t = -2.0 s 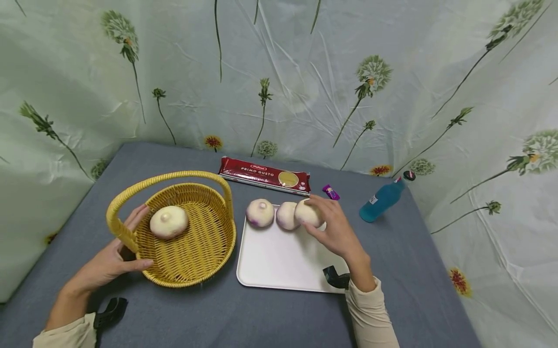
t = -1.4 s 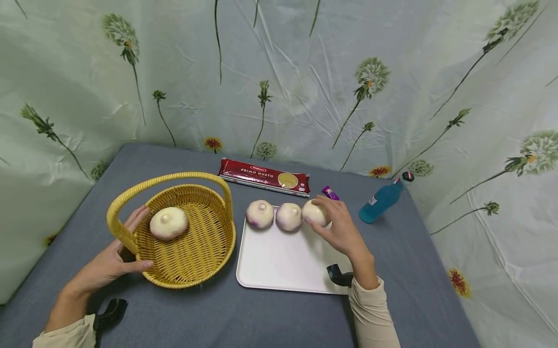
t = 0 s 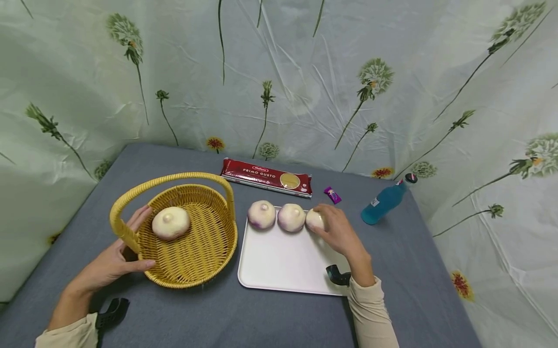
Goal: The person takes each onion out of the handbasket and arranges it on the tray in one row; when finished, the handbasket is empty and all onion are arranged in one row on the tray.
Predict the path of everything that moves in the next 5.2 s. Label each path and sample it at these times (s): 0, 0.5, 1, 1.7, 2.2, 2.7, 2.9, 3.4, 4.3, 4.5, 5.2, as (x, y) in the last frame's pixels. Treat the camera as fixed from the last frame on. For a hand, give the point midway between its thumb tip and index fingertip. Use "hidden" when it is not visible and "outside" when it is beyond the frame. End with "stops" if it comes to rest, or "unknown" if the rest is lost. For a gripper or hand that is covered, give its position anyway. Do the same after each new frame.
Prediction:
right hand: (310, 221) (310, 221) (307, 219) (295, 218) (275, 221) (250, 235) (235, 243) (193, 243) (159, 225) (157, 225) (159, 219)

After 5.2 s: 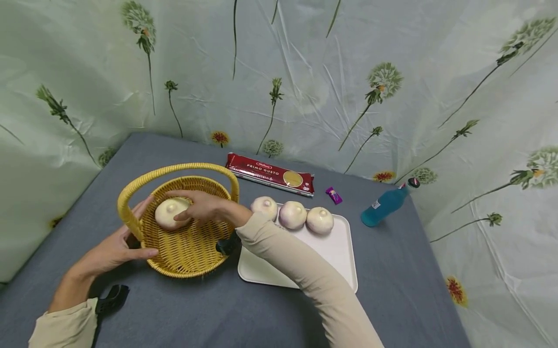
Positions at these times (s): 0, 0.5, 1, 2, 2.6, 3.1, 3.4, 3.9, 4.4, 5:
white onion with purple tinge: (173, 214) (174, 216) (176, 218) (186, 223) (204, 230) (235, 231) (263, 229) (303, 229) (333, 228) (347, 226)
right hand: (164, 209) (166, 213) (167, 218) (174, 226) (193, 233) (226, 235) (255, 232) (296, 229) (329, 227) (343, 225)

